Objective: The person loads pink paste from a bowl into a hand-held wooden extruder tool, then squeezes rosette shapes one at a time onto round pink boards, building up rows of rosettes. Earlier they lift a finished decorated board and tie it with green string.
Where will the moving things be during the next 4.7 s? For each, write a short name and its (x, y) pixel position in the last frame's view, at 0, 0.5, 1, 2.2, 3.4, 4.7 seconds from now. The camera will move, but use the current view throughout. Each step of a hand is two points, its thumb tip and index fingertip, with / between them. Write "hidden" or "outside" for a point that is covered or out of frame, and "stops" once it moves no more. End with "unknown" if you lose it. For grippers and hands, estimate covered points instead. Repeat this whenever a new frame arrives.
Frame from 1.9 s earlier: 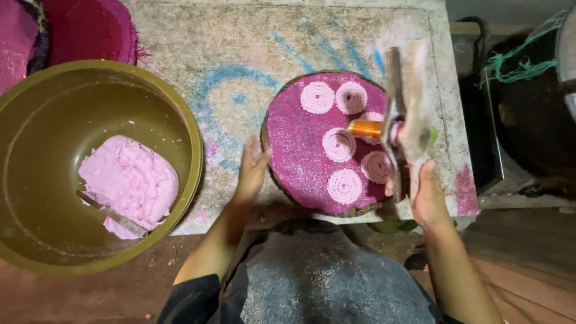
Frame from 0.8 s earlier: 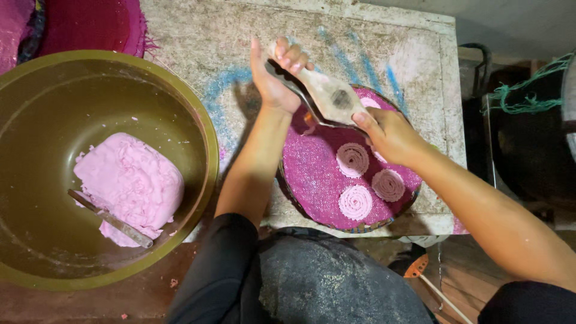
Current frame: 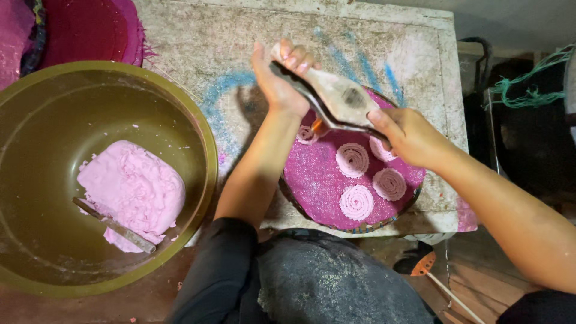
wooden hand extruder with orange nozzle: (338, 102) (335, 106) (322, 105) (319, 74) (376, 108) (250, 295)
left hand: (255, 42)/(282, 60) (253, 48)/(278, 62) (242, 45)/(267, 61) outside/(278, 19) (286, 142)/(283, 130) (225, 284)/(235, 269)
right hand: (372, 113)/(381, 138) (366, 115)/(375, 142) (352, 116)/(358, 138) (345, 89)/(346, 104) (402, 142)/(373, 149) outside/(295, 289)

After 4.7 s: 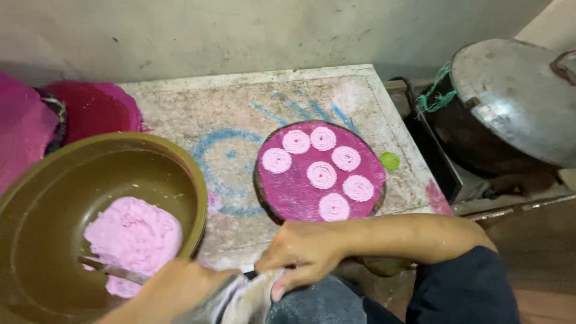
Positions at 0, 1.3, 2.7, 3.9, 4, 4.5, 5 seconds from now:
wooden hand extruder with orange nozzle: (245, 297) (31, 258) (90, 238) (69, 220) (60, 228) (79, 225) (48, 233)
flat metal knife: (113, 270) hidden hidden hidden (74, 228) (84, 221) (94, 215)
left hand: (224, 302)/(232, 288) (59, 250)/(21, 245) (107, 243)/(94, 231) (86, 233)/(59, 211) (72, 229)/(48, 212) (102, 232)/(85, 215) (81, 236)/(43, 210)
right hand: (275, 303)/(281, 274) (149, 226)/(151, 224) (137, 233)/(129, 227) (101, 222)/(94, 215) (84, 228)/(80, 224) (111, 217)/(98, 217) (143, 197)/(127, 193)

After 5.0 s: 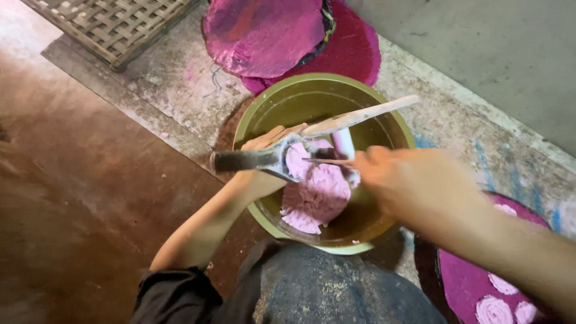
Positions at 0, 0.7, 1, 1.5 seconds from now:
wooden hand extruder with orange nozzle: (295, 148) (278, 110) (297, 111) (331, 140)
flat metal knife: (331, 161) (317, 174) (329, 156) hidden
left hand: (309, 167)/(307, 130) (291, 122)/(281, 100) (307, 115)/(289, 83) (312, 170)/(320, 170)
right hand: (389, 188)/(377, 172) (330, 192)/(323, 164) (332, 165)/(330, 143) (390, 171)/(404, 116)

